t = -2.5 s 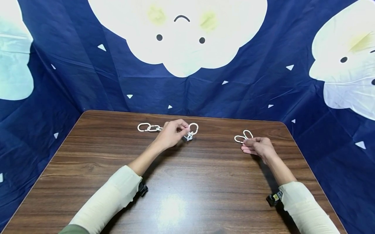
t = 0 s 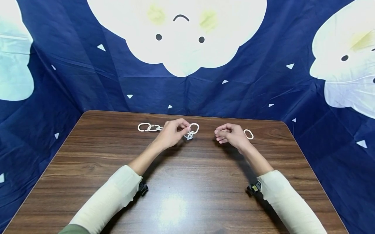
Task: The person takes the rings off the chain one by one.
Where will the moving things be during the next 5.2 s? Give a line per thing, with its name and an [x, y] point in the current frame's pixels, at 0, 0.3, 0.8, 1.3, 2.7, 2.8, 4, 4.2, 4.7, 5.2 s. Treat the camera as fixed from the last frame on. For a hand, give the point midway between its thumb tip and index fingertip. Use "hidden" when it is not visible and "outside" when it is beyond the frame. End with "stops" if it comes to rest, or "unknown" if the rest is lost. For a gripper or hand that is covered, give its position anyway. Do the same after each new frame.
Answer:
right hand: [211, 132] [206, 131] [200, 129] [196, 126] [193, 128] stops

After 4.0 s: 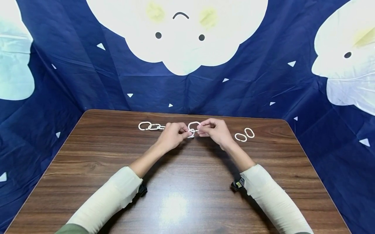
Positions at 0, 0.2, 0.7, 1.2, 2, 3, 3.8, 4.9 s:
white plastic ring: [195, 126] [195, 126] [196, 126] [196, 126] [202, 128] [218, 133] [228, 130] [238, 128]
right hand: [194, 127] [194, 128] [194, 129] [194, 127] [200, 129] [217, 134] [227, 131] [236, 128]

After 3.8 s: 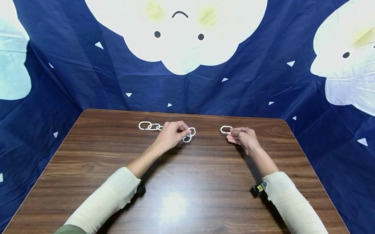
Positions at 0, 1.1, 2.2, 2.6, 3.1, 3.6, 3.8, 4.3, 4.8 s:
white plastic ring: [227, 130] [237, 127] stops
right hand: [226, 131] [235, 128] [233, 131] [225, 132] [215, 133] [205, 134] [202, 134] [194, 133] [191, 131]

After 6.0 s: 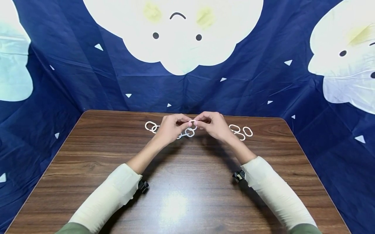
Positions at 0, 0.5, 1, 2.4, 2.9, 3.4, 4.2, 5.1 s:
white plastic ring: [192, 125] [193, 123] [194, 124] [198, 123] [198, 125] [199, 128] [200, 128] [207, 130]
right hand: [189, 122] [190, 120] [191, 121] [198, 123] [196, 127] [195, 129] [197, 128] [205, 134]

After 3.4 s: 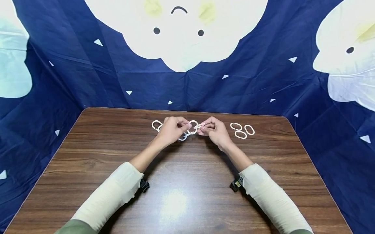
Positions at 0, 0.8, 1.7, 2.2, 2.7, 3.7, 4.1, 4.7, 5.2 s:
white plastic ring: [200, 126] [202, 126] [208, 128] [212, 131] [217, 132] [224, 137] [226, 138] [230, 140] [230, 140]
right hand: [197, 127] [198, 126] [207, 133] [211, 135] [216, 135] [223, 140] [225, 143] [230, 145] [232, 144]

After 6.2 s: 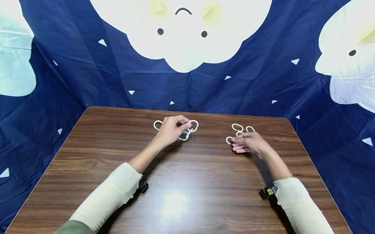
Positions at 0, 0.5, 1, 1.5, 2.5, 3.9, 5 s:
left hand: [186, 124] [187, 124] [187, 125] [188, 125] [189, 125] [186, 128] [186, 133]
right hand: [227, 141] [221, 136] [211, 132] [203, 131] [198, 124] stops

